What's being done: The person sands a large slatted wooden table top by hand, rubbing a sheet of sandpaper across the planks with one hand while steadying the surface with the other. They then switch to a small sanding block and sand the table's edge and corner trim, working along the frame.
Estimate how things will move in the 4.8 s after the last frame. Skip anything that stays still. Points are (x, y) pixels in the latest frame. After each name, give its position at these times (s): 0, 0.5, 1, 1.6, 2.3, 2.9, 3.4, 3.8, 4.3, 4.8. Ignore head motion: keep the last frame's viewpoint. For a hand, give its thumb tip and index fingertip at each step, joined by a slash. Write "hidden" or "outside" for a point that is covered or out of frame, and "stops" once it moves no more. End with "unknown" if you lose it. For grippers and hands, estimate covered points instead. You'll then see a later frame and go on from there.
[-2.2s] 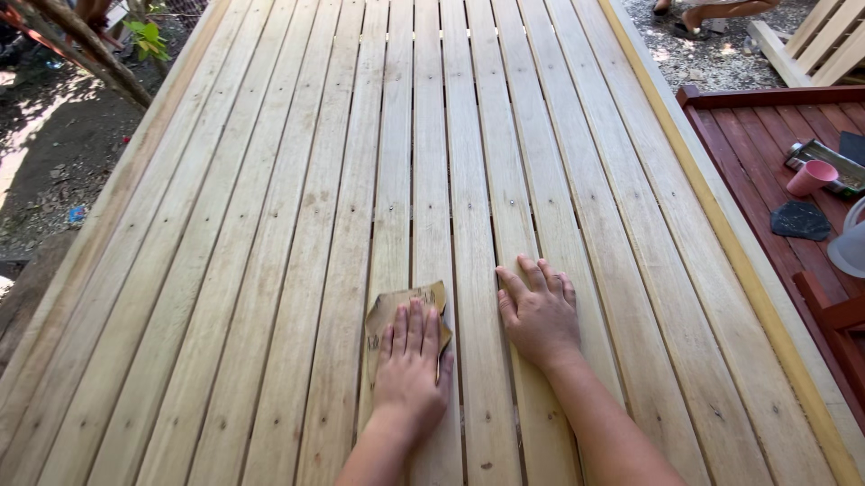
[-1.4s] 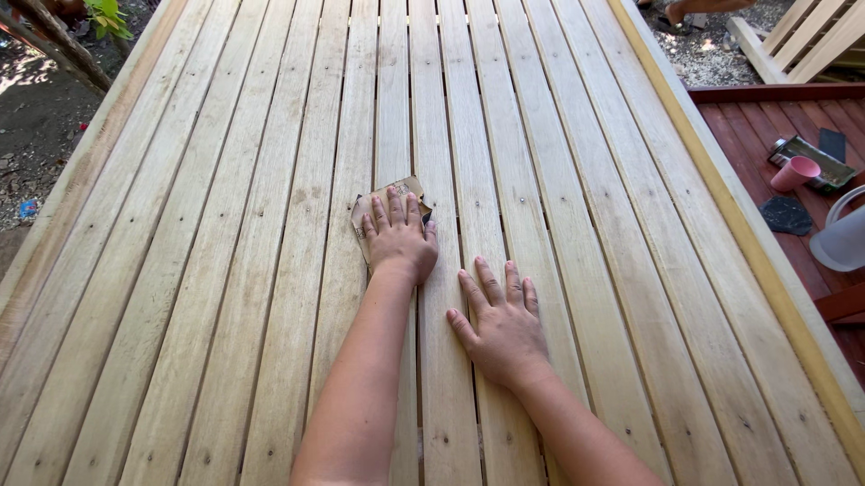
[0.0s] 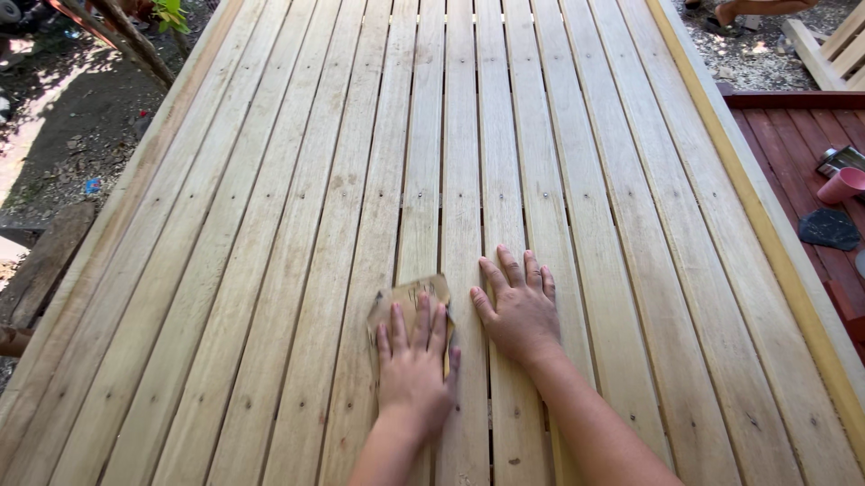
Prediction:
brown-backed sandpaper sheet: (411, 317) (416, 231) (415, 277) (416, 218) (409, 375) (419, 223) (408, 359) (419, 206) (410, 340) (426, 368)
left hand: (459, 344)/(440, 298) (451, 249)/(437, 218) (455, 302)/(439, 263) (452, 233)/(438, 203) (450, 408)/(430, 357) (454, 239)/(439, 209) (450, 392)/(433, 345) (454, 217)/(441, 187) (442, 375)/(452, 349) (344, 405)/(313, 369)
right hand: (475, 292)/(487, 256) (477, 302)/(488, 266) (477, 292)/(489, 259) (476, 302)/(489, 266) (477, 294)/(488, 260) (478, 298)/(491, 264) (479, 294)/(488, 261) (481, 299)/(492, 266) (460, 363)/(435, 321) (425, 423)/(407, 379)

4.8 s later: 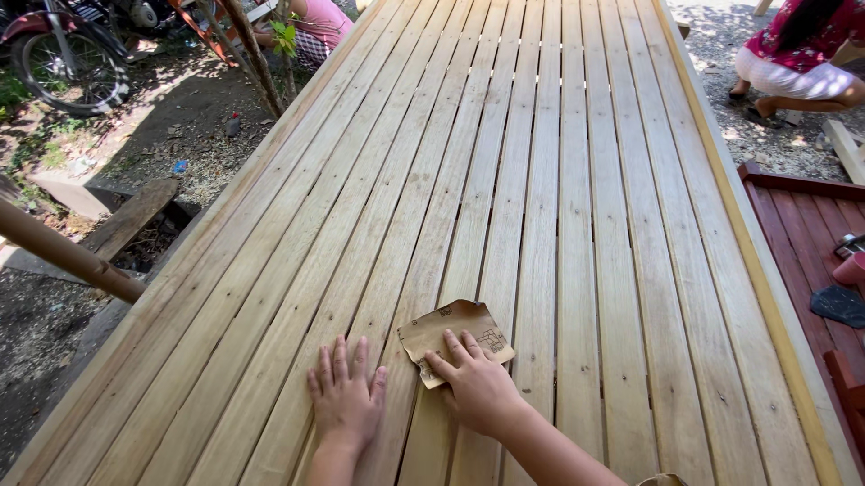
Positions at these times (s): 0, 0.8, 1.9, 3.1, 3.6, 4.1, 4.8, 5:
brown-backed sandpaper sheet: (456, 343) (496, 388) (495, 368) (507, 278) (498, 343) (511, 267) (514, 278) (520, 250)
left hand: (381, 363)/(361, 328) (427, 320)/(418, 284) (430, 294)/(425, 262) (428, 294)/(423, 262) (430, 286)/(426, 256) (429, 294)/(424, 262) (436, 273)/(433, 242) (437, 270)/(434, 241)
right hand: (448, 387)/(437, 350) (471, 417)/(469, 361) (454, 366)/(469, 330) (470, 272)/(484, 247) (462, 348)/(470, 311) (473, 259)/(489, 235) (474, 267)/(491, 242) (482, 238)/(498, 213)

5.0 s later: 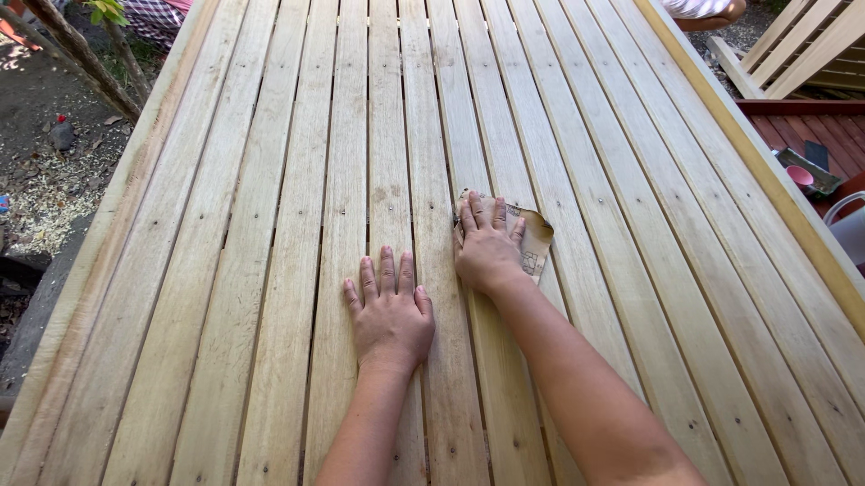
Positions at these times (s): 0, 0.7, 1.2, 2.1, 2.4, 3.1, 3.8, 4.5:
brown-backed sandpaper sheet: (504, 239) (517, 286) (521, 299) (520, 299) (504, 249) (514, 280) (544, 322) (539, 323)
right hand: (457, 234)/(467, 198) (472, 292)/(470, 246) (464, 298)/(475, 255) (461, 299)/(471, 255) (449, 247)/(460, 211) (456, 278)/(469, 237) (481, 320)/(499, 273) (474, 327)/(494, 280)

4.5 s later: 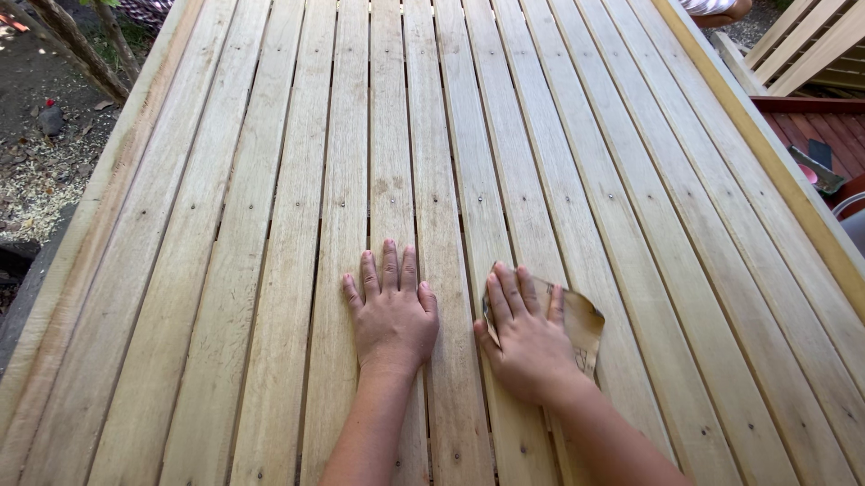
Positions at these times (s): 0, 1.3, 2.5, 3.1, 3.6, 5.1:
brown-backed sandpaper sheet: (543, 321) (541, 320) (507, 240) (519, 248) (538, 353) (555, 427)
left hand: (420, 287)/(404, 245) (421, 288)/(406, 246) (420, 285)/(404, 243) (420, 285)/(404, 244) (422, 285)/(405, 244) (451, 364)/(427, 318)
right hand: (477, 324)/(497, 276) (475, 319)/(492, 266) (445, 231)/(463, 194) (455, 235)/(479, 197) (459, 351)/(478, 293) (480, 416)/(485, 366)

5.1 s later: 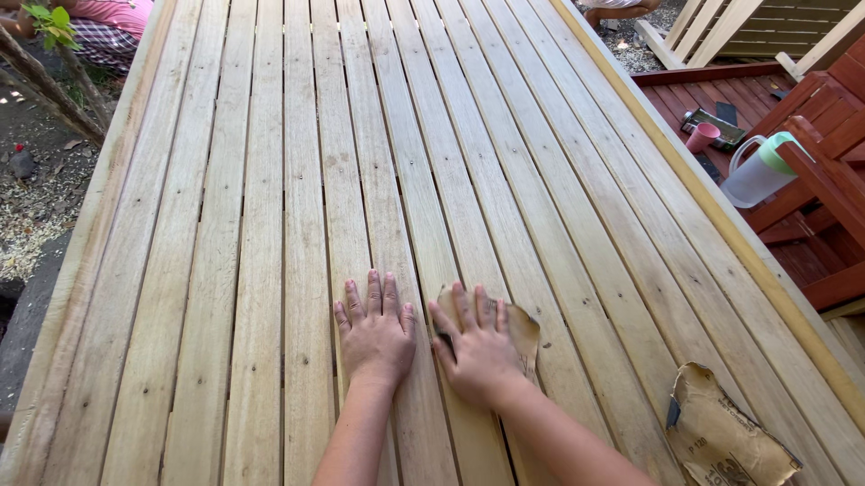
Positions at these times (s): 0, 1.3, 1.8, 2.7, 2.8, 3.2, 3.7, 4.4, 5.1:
brown-backed sandpaper sheet: (489, 335) (517, 281) (659, 251) (536, 269) (513, 272) (669, 247) (609, 242) (578, 227) (580, 193)
left hand: (407, 307)/(385, 275) (447, 269)/(426, 241) (444, 272)/(421, 242) (456, 259)/(433, 229) (452, 259)/(429, 231) (454, 262)/(429, 233) (456, 258)/(429, 229) (452, 253)/(425, 223) (444, 243)/(418, 216)
right hand: (431, 338)/(428, 295) (472, 271)/(481, 234) (615, 226)/(634, 204) (489, 261)/(504, 226) (472, 274)/(473, 240) (624, 221)/(642, 199) (572, 231)/(585, 201) (542, 217)/(561, 186) (549, 183)/(570, 156)

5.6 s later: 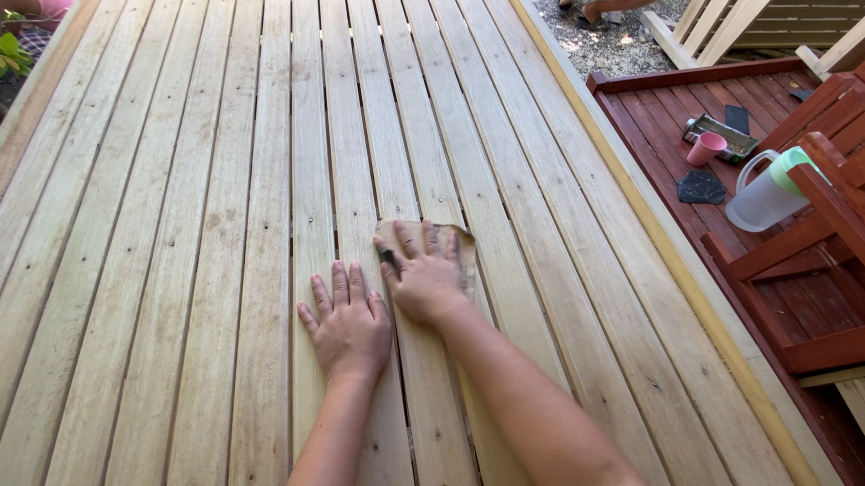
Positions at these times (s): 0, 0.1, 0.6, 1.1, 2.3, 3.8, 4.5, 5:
brown-backed sandpaper sheet: (426, 262) (486, 237) (434, 274) (616, 272) (480, 295) (621, 276) (559, 154) (636, 286)
left hand: (372, 295)/(349, 262) (372, 296)/(348, 262) (375, 290)/(351, 256) (367, 328)/(334, 296) (400, 366)/(378, 326) (530, 297)/(492, 262) (551, 273)/(512, 239) (546, 265)/(509, 233)
right hand: (387, 268)/(385, 232) (452, 235)/(469, 196) (394, 282)/(393, 248) (580, 270)/(605, 240) (482, 322)/(494, 281) (625, 300)/(617, 253) (561, 168)/(560, 133) (642, 314)/(639, 263)

